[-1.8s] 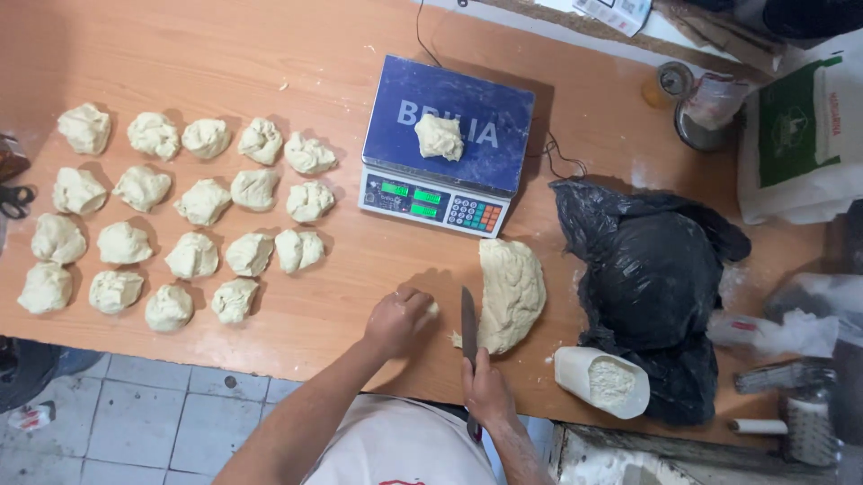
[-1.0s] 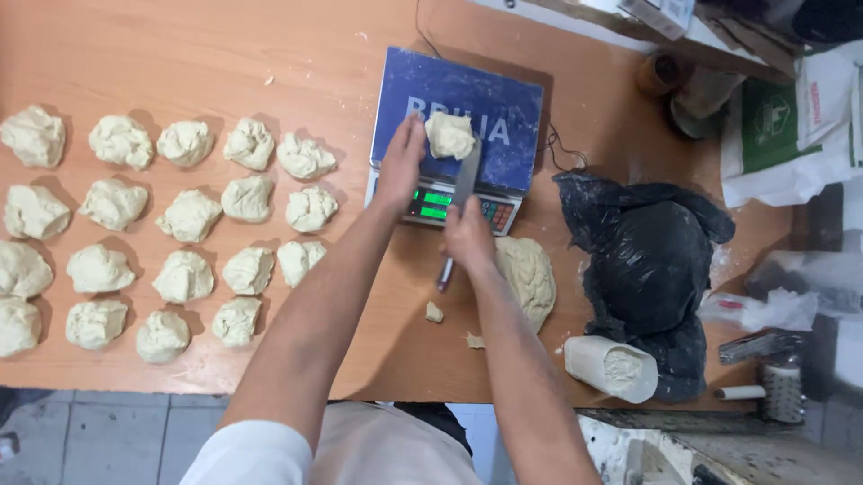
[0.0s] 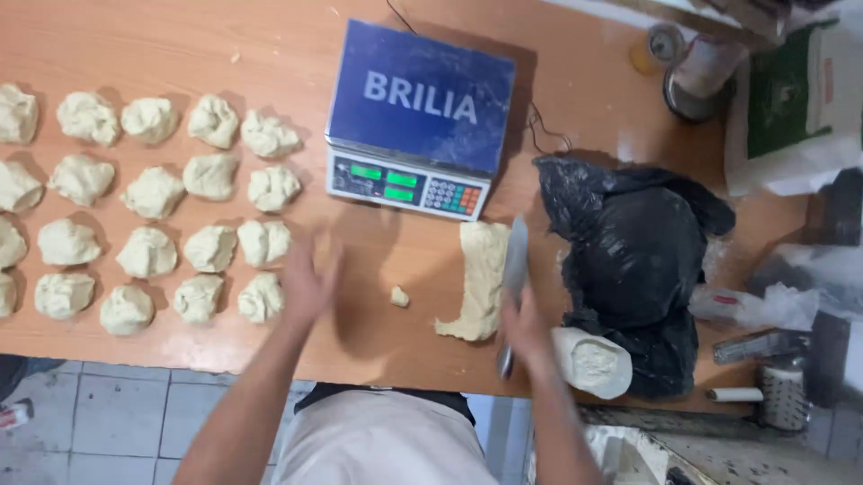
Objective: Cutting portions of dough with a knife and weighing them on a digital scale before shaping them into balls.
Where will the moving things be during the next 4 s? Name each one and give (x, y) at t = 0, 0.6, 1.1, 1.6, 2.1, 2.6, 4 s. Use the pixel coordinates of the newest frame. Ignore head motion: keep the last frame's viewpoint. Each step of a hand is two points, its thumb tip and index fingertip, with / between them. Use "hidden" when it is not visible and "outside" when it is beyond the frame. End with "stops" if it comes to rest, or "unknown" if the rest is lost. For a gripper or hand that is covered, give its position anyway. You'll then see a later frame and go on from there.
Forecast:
kitchen knife: (512, 283) (552, 211) (487, 250) (490, 285) (511, 277) (491, 254) (518, 336)
large piece of dough: (481, 280) (481, 280) (469, 280) (478, 284) (486, 285) (484, 280) (491, 312)
blue digital scale: (418, 119) (474, 105) (459, 102) stops
left hand: (335, 253)/(319, 228) (387, 126)/(363, 110) (473, 252)/(460, 222) (458, 250)/(456, 218) (471, 283)/(471, 253) (472, 300)/(479, 281) (461, 382)/(460, 348)
right hand: (504, 293)/(508, 297) (545, 217)/(556, 219) (494, 278)/(500, 271) (498, 297)/(501, 291) (513, 300)/(521, 290) (500, 281)/(503, 275) (533, 374)/(539, 363)

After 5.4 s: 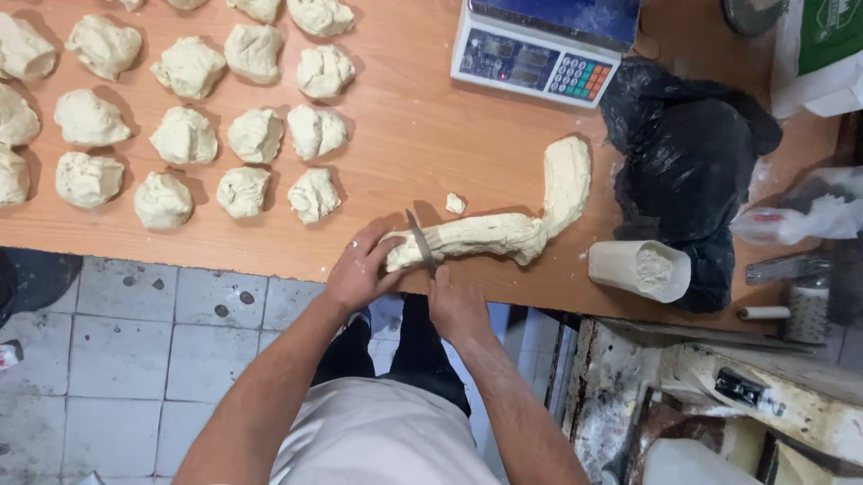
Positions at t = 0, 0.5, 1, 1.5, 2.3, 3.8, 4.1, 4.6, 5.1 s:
kitchen knife: (425, 252) (405, 233) (472, 279) (521, 257) (521, 298) (428, 273) (402, 265) (433, 260) (516, 287)
large piece of dough: (526, 232) (520, 214) (514, 221) (514, 221) (514, 221) (514, 221) (507, 233) (518, 217) (518, 217)
dough portion: hidden hidden (455, 89) outside outside outside outside outside outside
left hand: (401, 269)/(399, 236) (395, 264)/(398, 234) (463, 97)/(451, 55) (472, 45)/(471, 34) outside (385, 256)/(386, 226) (380, 249)/(382, 232) (372, 214)/(369, 193) outside
right hand: (429, 281)/(443, 280) (417, 259)/(419, 250) (469, 298)/(475, 301) (517, 273)/(521, 278) (514, 315)/(517, 315) (425, 292)/(436, 295) (408, 294)/(419, 294) (432, 282)/(442, 280) (505, 306)/(508, 314)

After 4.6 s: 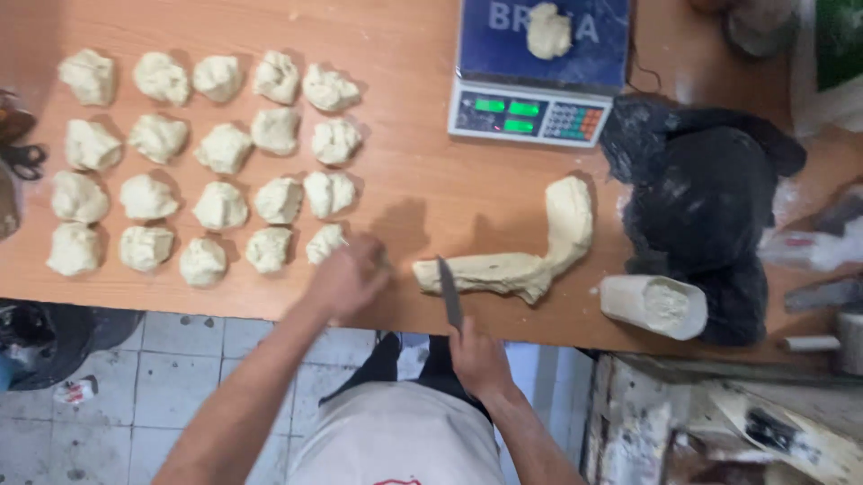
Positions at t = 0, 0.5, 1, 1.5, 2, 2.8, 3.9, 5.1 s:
kitchen knife: (452, 307) (539, 328) (518, 294) (523, 245) (570, 126) (572, 263) (461, 308) (501, 305)
dough portion: (547, 31) (536, 18) (537, 25) (537, 25) (537, 25) (379, 93) (378, 108) (378, 108)
left hand: (386, 273)/(383, 253) (524, 6)/outside (416, 219)/(398, 203) (447, 231)/(439, 216) (490, 31)/(472, 5) (391, 101)/(370, 62) (425, 323)/(400, 272) (478, 304)/(472, 263)
right hand: (451, 330)/(462, 326) (528, 350)/(532, 356) (513, 312)/(517, 305) (521, 262)/(525, 267) (556, 135)/(556, 148) (566, 278)/(571, 288) (469, 335)/(474, 330) (502, 325)/(512, 321)

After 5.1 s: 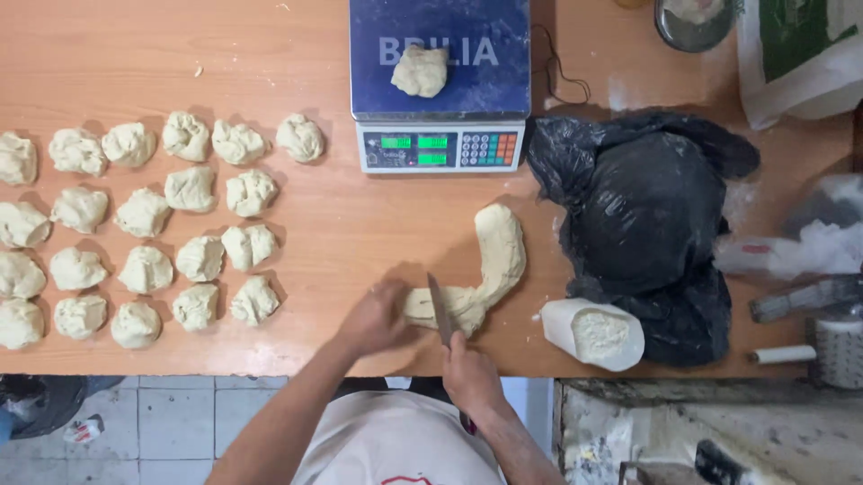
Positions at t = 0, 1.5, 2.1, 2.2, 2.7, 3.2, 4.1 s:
kitchen knife: (444, 323) (418, 331) (464, 343) (476, 336) (472, 326) (446, 343) (419, 309)
left hand: (415, 326)/(407, 284) (392, 312)/(388, 299) (425, 124)/(417, 93) (426, 68)/(425, 41) (406, 327)/(409, 288) (405, 322)/(406, 295) (407, 326)/(405, 309)
right hand: (444, 344)/(456, 338) (423, 365)/(434, 355) (456, 369)/(471, 365) (468, 364)/(484, 362) (465, 346)/(480, 341) (438, 366)/(453, 361) (423, 348)/(434, 338)

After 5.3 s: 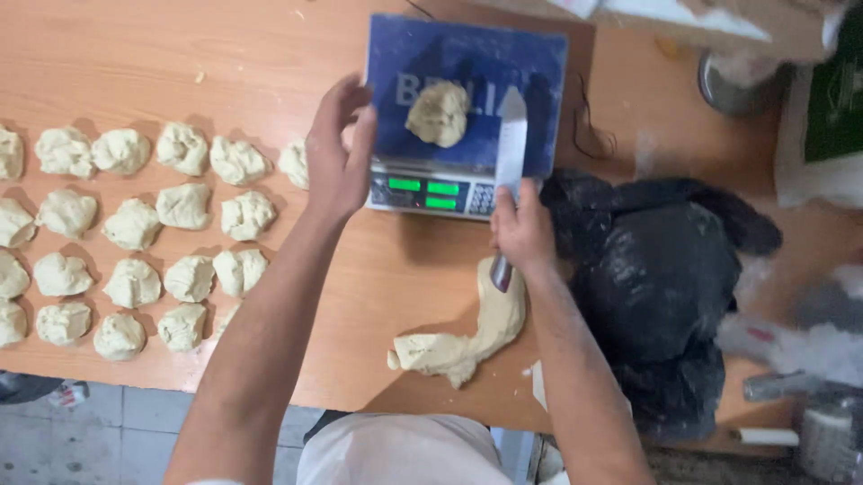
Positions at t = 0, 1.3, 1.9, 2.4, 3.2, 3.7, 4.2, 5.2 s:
kitchen knife: (508, 175) (488, 381) (456, 350) (435, 384) (474, 381) (450, 391) (464, 398) (460, 393)
large piece of dough: (485, 334) (485, 334) (503, 341) (500, 333) stops
dough portion: hidden hidden hidden (412, 350) (423, 112) stops
left hand: (368, 107)/(353, 73) (362, 271)/(354, 246) (439, 379)/(440, 345) (384, 341)/(384, 323) (416, 292)/(419, 271) (400, 382)/(416, 361) (414, 381)/(417, 368) (434, 360)/(445, 349)
right hand: (500, 188)/(503, 193) (478, 402)/(495, 390) (467, 397)/(474, 377) (428, 405)/(441, 395) (468, 408)/(480, 405) (443, 420)/(458, 410) (456, 421)/(470, 420) (456, 438)/(471, 431)

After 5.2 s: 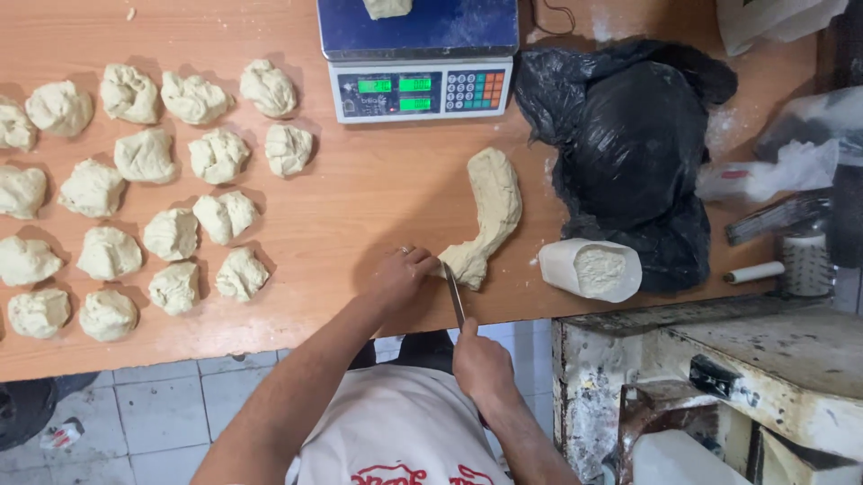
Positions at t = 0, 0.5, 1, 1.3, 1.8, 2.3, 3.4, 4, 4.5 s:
kitchen knife: (456, 302) (461, 323) (485, 300) (472, 299) (457, 297) (440, 120) (466, 304) (477, 269) (483, 269)
large piece of dough: (494, 222) (494, 222) (494, 222) (494, 222) (494, 222) (494, 222) (494, 222) (494, 222) (480, 197)
dough portion: (387, 7) (387, 7) (387, 7) (387, 7) (387, 7) (387, 7) (319, 259) (283, 202) (283, 202)
left hand: (425, 275)/(435, 263) (390, 193)/(384, 162) outside (356, 212)/(358, 212) (411, 282)/(410, 270) (353, 15)/outside (338, 260)/(322, 239) (428, 290)/(427, 247) (431, 283)/(423, 252)
right hand: (459, 341)/(471, 334) (466, 357)/(477, 355) (480, 318)/(493, 319) (469, 321)/(482, 319) (455, 321)/(469, 318) (432, 126)/(440, 130) (464, 322)/(470, 327) (483, 304)/(494, 300) (502, 310)/(510, 302)

